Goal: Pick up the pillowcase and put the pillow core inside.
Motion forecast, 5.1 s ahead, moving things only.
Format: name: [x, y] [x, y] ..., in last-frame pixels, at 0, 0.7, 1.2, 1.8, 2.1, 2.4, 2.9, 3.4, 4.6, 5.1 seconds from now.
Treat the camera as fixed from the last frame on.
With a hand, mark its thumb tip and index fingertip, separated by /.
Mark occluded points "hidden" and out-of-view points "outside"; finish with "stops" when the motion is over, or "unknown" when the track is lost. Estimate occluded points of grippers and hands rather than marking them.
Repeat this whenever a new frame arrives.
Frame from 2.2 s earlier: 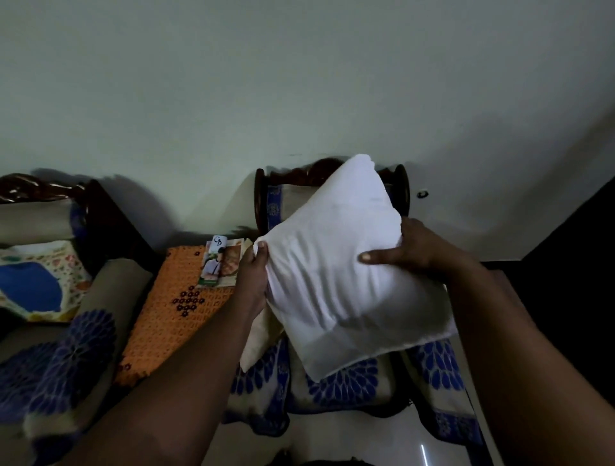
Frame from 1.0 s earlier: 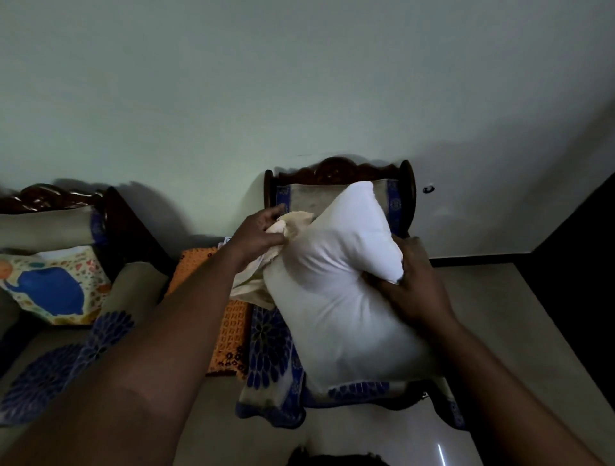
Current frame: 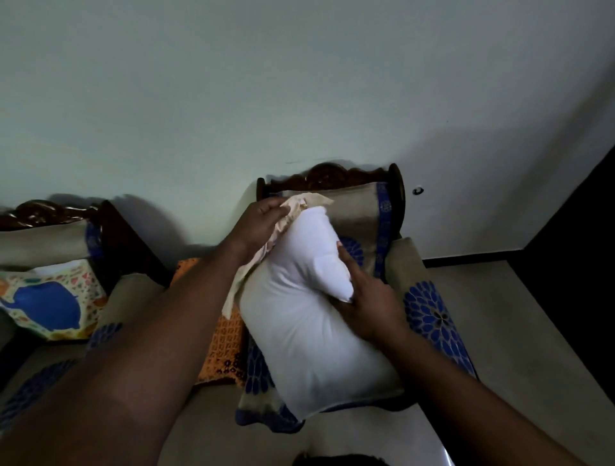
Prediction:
white pillow core: [309, 317] [331, 339] [325, 307] [329, 313] [333, 319] [333, 348] [337, 330] [319, 322] [308, 289] [306, 315]
cream pillowcase with green leaf print: [272, 240] [337, 229] [350, 205] [343, 206] [345, 214] [345, 253] [336, 222] [336, 225] [352, 213] [364, 231]
left hand: [288, 210]/[297, 201] [303, 259]/[306, 234] [259, 252]/[259, 239] [266, 228]/[266, 224] [277, 225]/[283, 230] [290, 264]/[293, 270] [302, 240]/[314, 245] [300, 228]/[304, 224] [296, 226]/[295, 225] [332, 227]/[328, 213]
right hand: [329, 292]/[345, 241] [340, 269]/[351, 235] [361, 252]/[378, 218] [387, 263]/[396, 238] [390, 272]/[391, 266] [356, 289]/[386, 278] [288, 292]/[307, 237] [308, 256]/[309, 239] [339, 230]/[338, 221] [328, 232]/[322, 232]

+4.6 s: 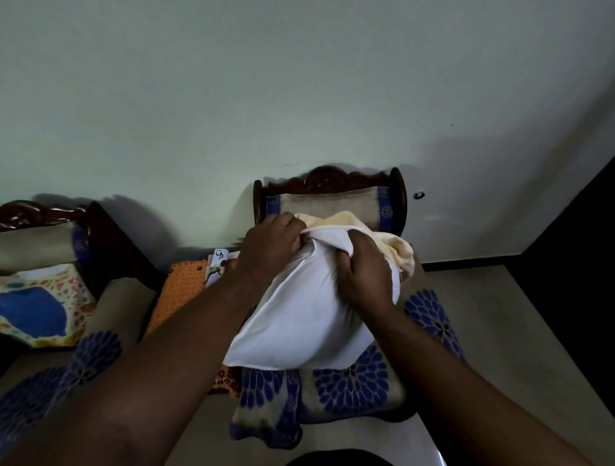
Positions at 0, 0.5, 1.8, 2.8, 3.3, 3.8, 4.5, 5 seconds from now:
white pillow core: [309, 309] [308, 339] [343, 317] [350, 336] [353, 339] [334, 347] [343, 360] [323, 350]
cream pillowcase with green leaf print: [357, 227] [372, 248] [321, 222] [279, 314] [274, 313] [262, 322] [291, 252] [308, 253]
left hand: [297, 240]/[296, 238] [337, 244]/[332, 226] [297, 255]/[297, 242] [293, 263]/[302, 268] [284, 255]/[278, 261] [294, 247]/[304, 244] [325, 272]/[333, 266] [289, 280]/[280, 268]
right hand: [345, 246]/[342, 236] [332, 248]/[325, 247] [385, 305]/[382, 325] [347, 287]/[372, 241] [345, 307]/[352, 254] [316, 305]/[305, 259] [310, 286]/[312, 279] [323, 287]/[327, 256]

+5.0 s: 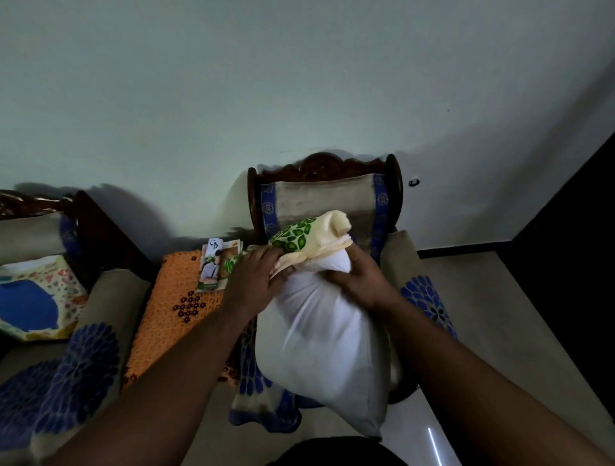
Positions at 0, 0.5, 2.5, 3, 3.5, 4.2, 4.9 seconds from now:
white pillow core: [325, 336] [331, 320] hidden hidden [350, 345] [345, 385] [351, 389]
cream pillowcase with green leaf print: [307, 240] [324, 211] hidden hidden [341, 233] [346, 270] [310, 277]
left hand: [288, 268]/[279, 256] [297, 254]/[286, 235] unknown
right hand: [324, 274]/[327, 243] [362, 248]/[366, 221] unknown

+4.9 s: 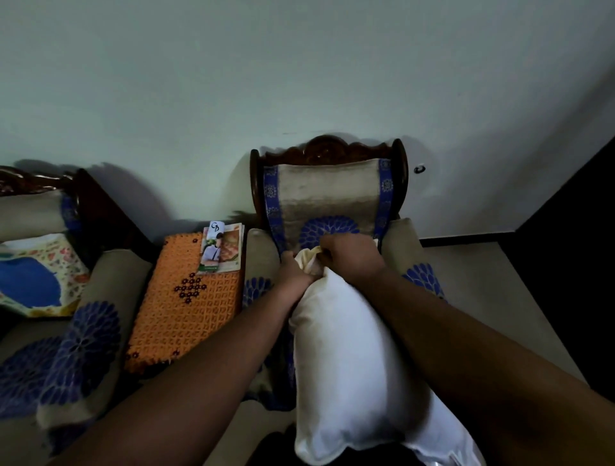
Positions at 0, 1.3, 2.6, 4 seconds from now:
white pillow core: [351, 370] [337, 362] [349, 374] [325, 356]
cream pillowcase with green leaf print: [312, 259] [323, 276] [349, 293] [283, 255]
left hand: [325, 267]/[296, 256] [291, 287]/[287, 289] [293, 300]/[290, 312] [301, 272]/[305, 267]
right hand: [318, 251]/[327, 252] [363, 300]/[364, 304] [401, 327]/[405, 328] [300, 312]/[317, 288]

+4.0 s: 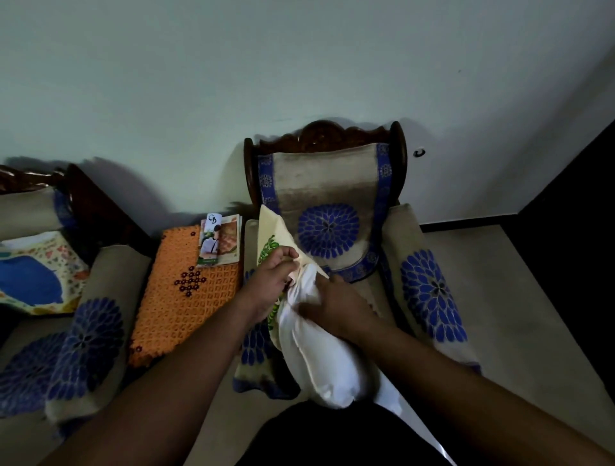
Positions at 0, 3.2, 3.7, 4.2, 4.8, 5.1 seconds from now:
white pillow core: [322, 348] hidden hidden [329, 267] [335, 273] [329, 283]
cream pillowcase with green leaf print: [277, 248] hidden hidden [253, 234] [255, 244] [238, 239]

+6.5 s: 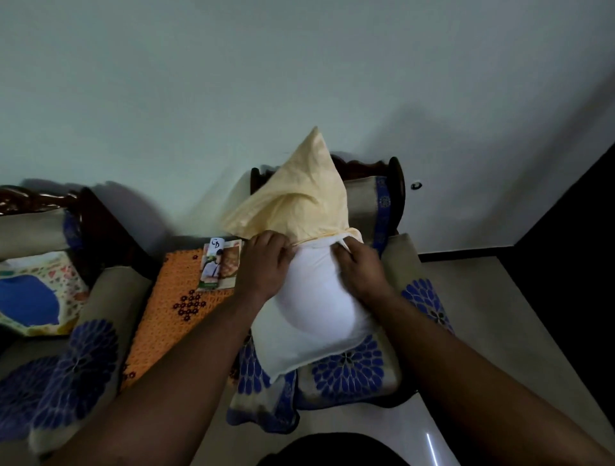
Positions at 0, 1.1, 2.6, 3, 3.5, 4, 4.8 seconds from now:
white pillow core: [312, 307] [347, 305] [323, 318] [318, 363] [327, 372] [328, 363] [321, 357]
cream pillowcase with green leaf print: [298, 197] [282, 229] [326, 218] [310, 257] [329, 272] [313, 260] [294, 269]
left hand: [291, 247]/[283, 249] [328, 232]/[319, 252] [274, 261]/[259, 256] [308, 278]/[293, 269] [302, 318]/[282, 329] [302, 306]/[286, 301] [288, 294]/[291, 298]
right hand: [337, 244]/[343, 260] [303, 343]/[311, 288] [362, 238]/[358, 233] [317, 279]/[320, 274] [304, 301]/[318, 309] [303, 281]/[306, 281] [302, 297]/[310, 291]

